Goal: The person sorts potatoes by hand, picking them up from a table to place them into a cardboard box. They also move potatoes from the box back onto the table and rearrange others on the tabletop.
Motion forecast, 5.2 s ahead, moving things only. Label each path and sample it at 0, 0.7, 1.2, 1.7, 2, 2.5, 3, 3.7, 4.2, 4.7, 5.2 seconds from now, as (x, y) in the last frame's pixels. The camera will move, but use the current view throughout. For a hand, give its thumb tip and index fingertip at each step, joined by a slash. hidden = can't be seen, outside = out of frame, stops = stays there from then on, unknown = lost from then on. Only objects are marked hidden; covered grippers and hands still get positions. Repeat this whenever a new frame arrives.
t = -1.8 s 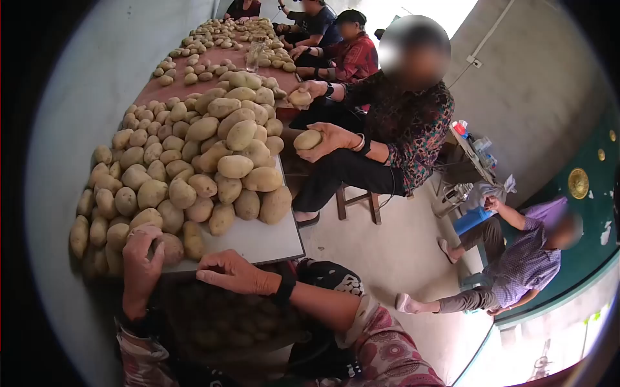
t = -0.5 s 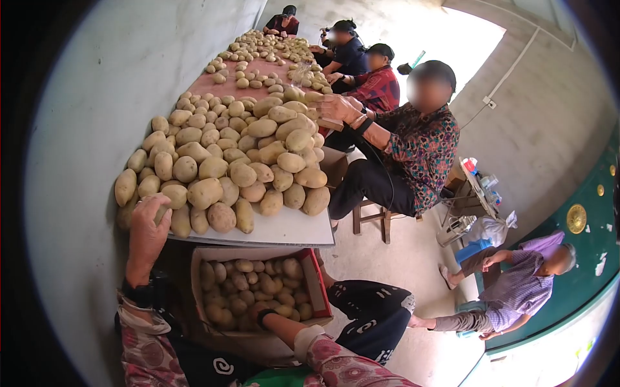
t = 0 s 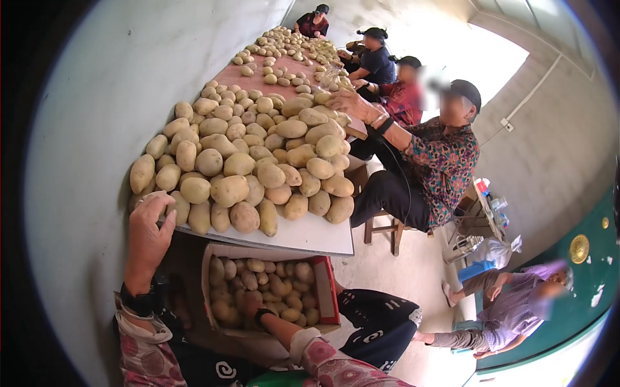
oval yellow potato: hidden hidden (331, 298) (411, 297) (409, 300) (407, 296) (405, 294) (407, 252) (391, 240) (402, 243) (388, 244)
pinkish tan potato: hidden hidden hidden hidden hidden hidden (282, 288) (198, 252) (215, 245) (210, 242) (210, 249)
left hand: (170, 213)/(168, 201) (181, 208)/(180, 198) (182, 209)/(181, 196) (213, 266)/(210, 258) (241, 309)/(236, 294) (224, 317)/(218, 309) (282, 278)/(283, 278) (208, 245)/(195, 248) (199, 222)/(215, 227) (203, 222)/(208, 226) (201, 227)/(210, 232)
right hand: (238, 306)/(240, 299) (241, 309)/(241, 292) (351, 284)/(335, 271) (422, 283)/(413, 282) (417, 287)/(411, 288) (415, 285)/(408, 286) (415, 282)/(407, 281) (415, 238)/(409, 239) (402, 233)/(392, 228) (412, 230)/(399, 225) (397, 230)/(391, 228)

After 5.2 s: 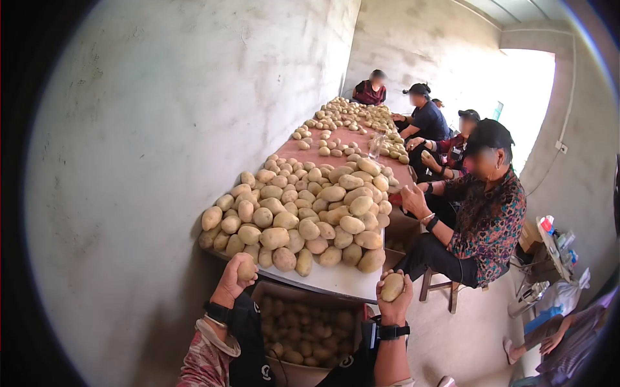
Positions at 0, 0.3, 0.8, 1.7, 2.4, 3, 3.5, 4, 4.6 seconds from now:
oval yellow potato: (391, 286) (388, 286) (388, 284) (343, 272) (350, 277) (341, 270) stops
pinkish tan potato: (246, 270) (246, 270) (251, 271) (248, 267) (253, 267) (254, 263) (311, 282) (326, 262) (328, 271)
left hand: (242, 254)/(249, 260) (244, 256)/(248, 258) (250, 255)/(253, 258) (247, 257)/(248, 254) (254, 260)/(252, 253) (253, 260)/(253, 254) (307, 281)/(311, 268) (323, 264)/(320, 250) (328, 279)/(325, 261)
right hand: (407, 275)/(401, 273) (403, 273)/(397, 271) (403, 272)/(396, 269) (345, 275)/(354, 265) (355, 284)/(366, 274) (345, 276)/(356, 266) (363, 282)/(370, 273) stops

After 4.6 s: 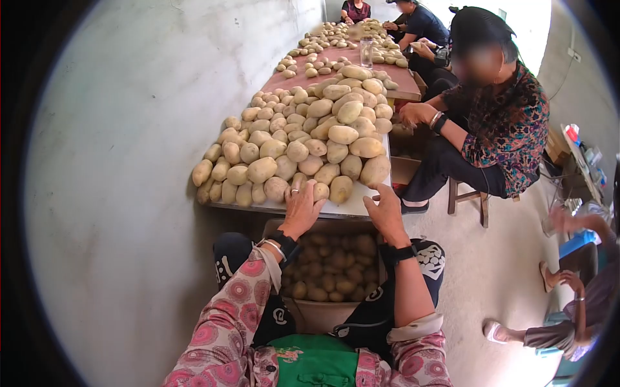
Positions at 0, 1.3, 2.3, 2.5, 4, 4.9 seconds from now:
pinkish tan potato: (319, 192) (312, 174) (306, 173) stops
left hand: (324, 201)/(315, 181) (319, 185)/(315, 159) (247, 179)/(234, 163) (221, 184)/(216, 175) (223, 210)/(224, 209) (219, 213)/(220, 212)
right hand: (366, 198)/(371, 186) (358, 204)/(363, 191) (363, 201)/(369, 190) (364, 202)/(370, 192) (355, 283)/(357, 280) (340, 285)/(343, 283)

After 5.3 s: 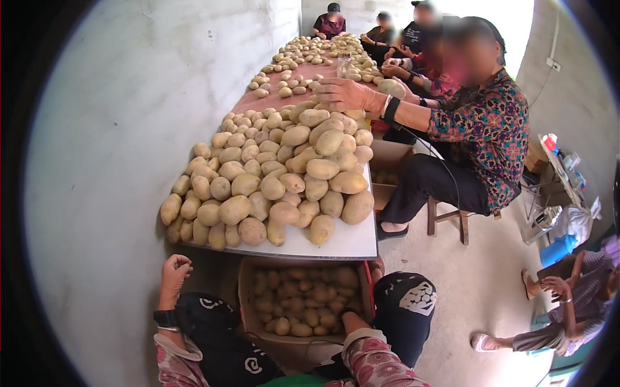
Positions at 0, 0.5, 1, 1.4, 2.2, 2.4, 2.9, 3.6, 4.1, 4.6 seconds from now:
small round pale potato: hidden hidden hidden (283, 269) (252, 254) (237, 250) stops
greenish yellow potato: hidden hidden (298, 330) (294, 287) (275, 275) (281, 252) (366, 210) (348, 202) (323, 201) (321, 203)
left hand: (188, 265)/(188, 262) (187, 266)/(187, 264) (193, 261)/(193, 259) (224, 256)/(220, 248) (267, 262)/(252, 239) (247, 253)/(234, 239) (236, 254)/(229, 241) (237, 255)/(230, 243) (241, 256)/(231, 245) (220, 248)/(232, 247)
right hand: (328, 339)/(329, 335) (339, 346)/(340, 342) (304, 336)/(307, 331) (290, 272)/(276, 275) (262, 263)/(259, 258) (276, 261)/(270, 239) (379, 198)/(357, 191) (332, 212)/(355, 187) (314, 220)/(317, 204) (327, 214)/(331, 198)

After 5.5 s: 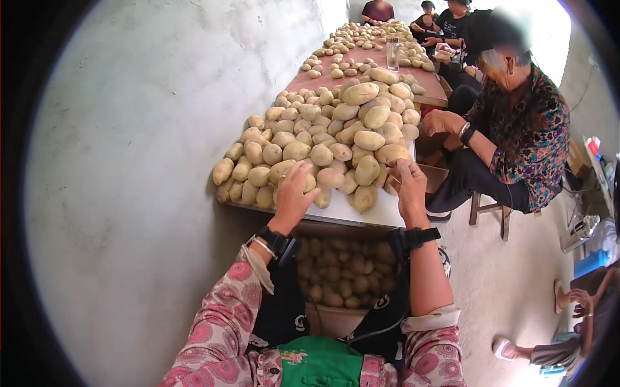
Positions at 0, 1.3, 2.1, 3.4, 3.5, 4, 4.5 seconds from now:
large elongated potato: hidden hidden hidden (368, 218) (373, 213) (382, 209) (408, 200)
left hand: (317, 190)/(308, 164) (258, 209)/(260, 202) (254, 230)/(256, 223) (270, 226)/(272, 217) (273, 226)/(275, 218) (296, 239)/(298, 230) (361, 282)/(365, 277)
right hand: (400, 159)/(393, 162) (356, 218)/(351, 228) (381, 249)/(388, 241) (378, 193)/(360, 199) (382, 186)/(365, 194) (396, 185)/(375, 188) (428, 176)/(403, 177)

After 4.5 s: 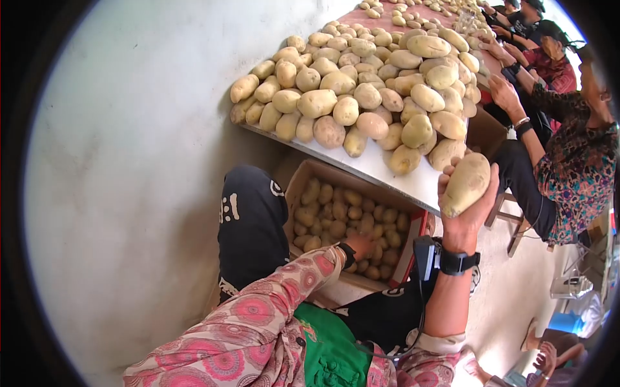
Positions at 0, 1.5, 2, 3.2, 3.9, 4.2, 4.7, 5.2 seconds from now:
large elongated potato: (465, 184) (484, 190) (489, 186) (496, 174) (471, 176) (439, 149) (360, 80) hidden
small yellow potato: hidden hidden (362, 238) (268, 90) stops
left hand: (367, 248)/(372, 244) (397, 263)/(400, 253) (360, 254)/(363, 234) (262, 85)/(265, 76) (307, 116)/(306, 116) (290, 99)/(290, 97) (270, 93)/(269, 92) (265, 96)/(265, 96)
right hand: (497, 166)/(468, 154) (516, 180)/(490, 158) (523, 175)/(500, 157) (525, 166)/(504, 146) (507, 162)/(477, 147) (471, 142)/(445, 125) (385, 74)/(380, 62) (431, 131)/(421, 123)

